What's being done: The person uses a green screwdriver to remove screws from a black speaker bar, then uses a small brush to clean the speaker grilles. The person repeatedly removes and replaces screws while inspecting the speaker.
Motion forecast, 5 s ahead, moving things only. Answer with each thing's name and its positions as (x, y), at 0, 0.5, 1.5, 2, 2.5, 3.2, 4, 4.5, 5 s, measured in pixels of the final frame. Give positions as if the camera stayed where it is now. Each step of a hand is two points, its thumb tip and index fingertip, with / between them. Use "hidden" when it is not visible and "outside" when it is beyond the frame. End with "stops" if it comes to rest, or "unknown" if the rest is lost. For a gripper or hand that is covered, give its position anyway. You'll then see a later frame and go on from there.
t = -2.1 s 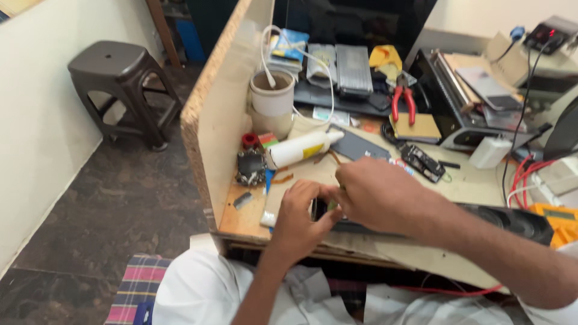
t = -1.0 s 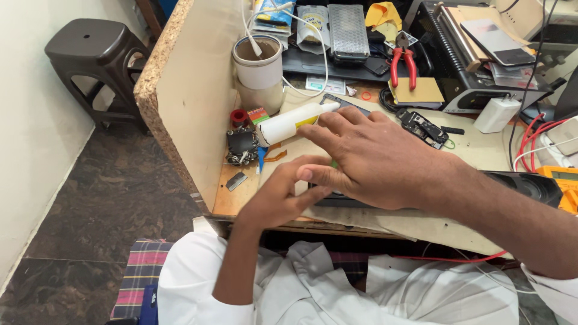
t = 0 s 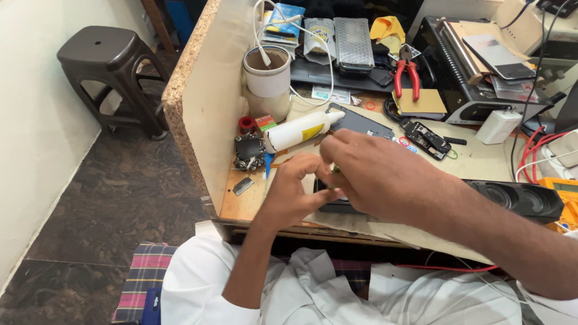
black speaker bar: (439, 198) (438, 196) (437, 197) (434, 194) (434, 195) (432, 194) (429, 194) (438, 194) (422, 174)
green screwdriver: (335, 169) (335, 184) (334, 183) (330, 181) (329, 183) (328, 181) (347, 164) (458, 163) hidden
left hand: (343, 194)/(330, 178) (347, 197)/(332, 175) (338, 214)/(329, 169) (336, 213)/(327, 166) (335, 214)/(327, 169) (335, 213)/(325, 171) (335, 213)/(327, 168) (344, 221)/(334, 166) (340, 178)/(331, 122)
right hand: (334, 180)/(337, 169) (333, 184)/(343, 162) (343, 179)/(349, 166) (345, 185)/(336, 167) (336, 191)/(343, 171) (340, 185)/(329, 173) (360, 176)/(351, 163) (463, 167)/(463, 160) (452, 180)/(404, 183)

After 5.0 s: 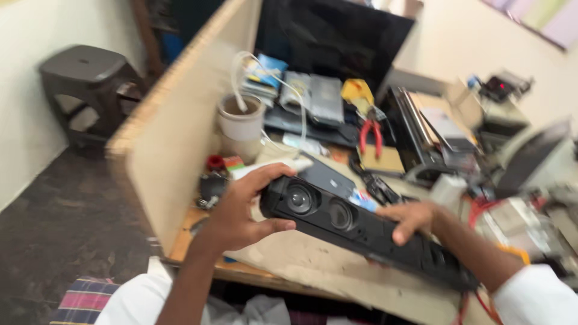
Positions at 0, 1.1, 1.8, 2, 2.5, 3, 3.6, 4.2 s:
black speaker bar: (372, 233) (411, 223) (436, 232) (457, 244) (432, 296) (376, 303) (353, 319) outside
left hand: (293, 231)/(289, 176) (301, 166)/(331, 152) (315, 163)/(343, 172) (336, 148)/(358, 170) outside outside/(402, 321) (323, 244)/(328, 220) (319, 256)/(327, 233)
right hand: (400, 241)/(360, 239) (417, 282)/(437, 208) (430, 289)/(469, 217) (441, 305)/(493, 236) (434, 324)/(451, 258) outside/(394, 281) outside/(364, 287) outside/(338, 300)

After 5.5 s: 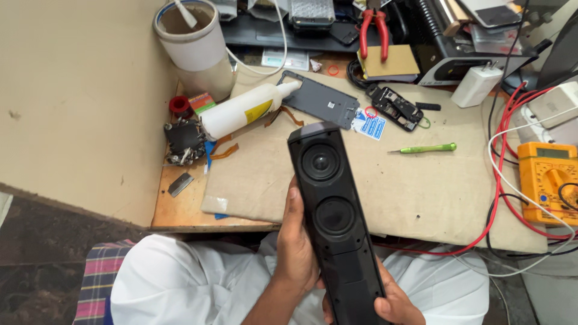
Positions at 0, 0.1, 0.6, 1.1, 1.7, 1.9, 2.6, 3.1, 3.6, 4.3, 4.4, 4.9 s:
black speaker bar: (350, 275) (345, 274) (346, 249) (350, 257) (356, 259) (359, 257) (352, 230) (324, 197) (308, 188) (309, 184) stops
green screwdriver: (424, 149) (424, 149) (424, 149) (424, 149) (424, 149) (424, 149) (424, 149) (412, 151) (442, 130) (392, 191) (385, 192) (375, 196)
left hand: (291, 190)/(317, 166) (284, 188)/(314, 167) (362, 240)/(327, 178) (366, 235)/(333, 168) (347, 221)/(328, 178) (329, 210)/(329, 180) (323, 274)/(336, 194) (316, 226)/(301, 165) (303, 224)/(291, 151) (314, 220)/(305, 157) (312, 221)/(305, 158) (336, 221)/(324, 165)
right hand: (381, 305)/(344, 244) (380, 299)/(353, 237) (359, 290)/(368, 217) (381, 285)/(353, 228) (395, 266)/(335, 264) (405, 261)/(332, 252) (388, 246)/(335, 235) (401, 165)/(394, 150) (445, 145)/(440, 133) (412, 203)/(421, 197) (401, 200)/(423, 197) (389, 207)/(404, 196)

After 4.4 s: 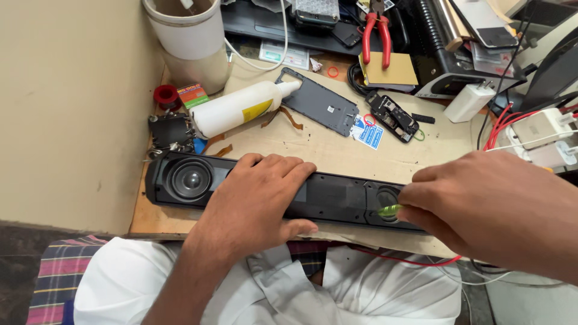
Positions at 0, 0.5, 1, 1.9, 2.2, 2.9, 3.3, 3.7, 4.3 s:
black speaker bar: (310, 194) (311, 191) (307, 191) (298, 198) (303, 196) stops
green screwdriver: (391, 211) (375, 216) hidden hidden hidden hidden (413, 219) hidden hidden
left hand: (312, 235)/(307, 168) (336, 235)/(326, 177) (373, 224)/(356, 183) (338, 209)/(331, 177) (320, 218)/(316, 179) (368, 225)/(376, 204) (345, 222)/(342, 174) (345, 224)/(347, 180) (350, 220)/(347, 178)
right hand: (406, 220)/(425, 216) (391, 224)/(405, 214) (361, 204)/(364, 193) (419, 190)/(419, 230) (413, 176)/(418, 213) (406, 178)/(399, 211) (425, 191)/(379, 210) (401, 195)/(404, 221) (404, 173)/(387, 204)

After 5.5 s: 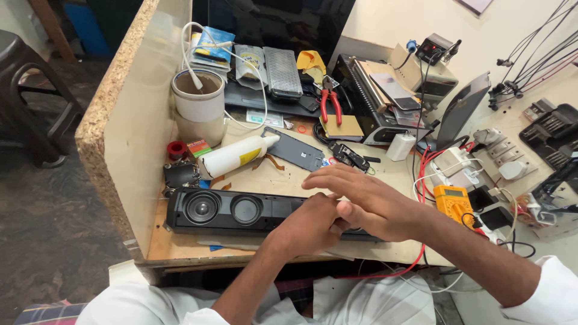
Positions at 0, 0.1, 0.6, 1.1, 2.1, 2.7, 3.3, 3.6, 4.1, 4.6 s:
black speaker bar: (284, 213) (285, 212) (283, 209) (279, 202) (285, 206) stops
left hand: (334, 229)/(341, 223) (339, 227)/(350, 220) (353, 205)/(346, 207) (353, 203)/(361, 194) (354, 216)/(343, 209) (356, 216)/(348, 205) (349, 206)/(349, 204) (355, 199)/(349, 198) (356, 202)/(349, 204) (357, 198)/(346, 205)
right hand: (341, 201)/(309, 181) (342, 196)/(310, 178) (346, 201)/(366, 201) (349, 197)/(355, 191) (350, 204)/(368, 199) (354, 204)/(367, 197) (349, 201)/(362, 193) (352, 196)/(369, 191) (354, 202)/(363, 194) (345, 195)/(365, 195)

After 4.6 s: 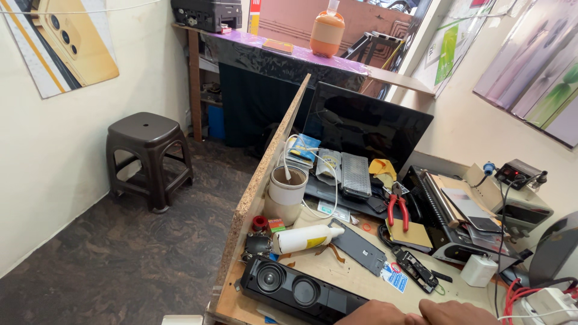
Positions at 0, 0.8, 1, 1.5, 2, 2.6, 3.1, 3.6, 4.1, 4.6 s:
left hand: (422, 322)/outside (412, 312)/(400, 320) (404, 322)/outside outside/(415, 324) (419, 323)/(408, 323) (399, 319)/(397, 319) (410, 320)/(403, 319) (404, 317)/(407, 315) (409, 318)/(406, 319) (394, 315)/(393, 310)
right hand: (410, 314)/(434, 322) (403, 317)/(433, 314) (399, 317)/(429, 313) (396, 321)/(410, 303) (405, 313)/(413, 290) (395, 315)/(423, 306) (394, 308)/(408, 295) (399, 312)/(398, 302) (401, 320)/(401, 311) (399, 314)/(400, 316)

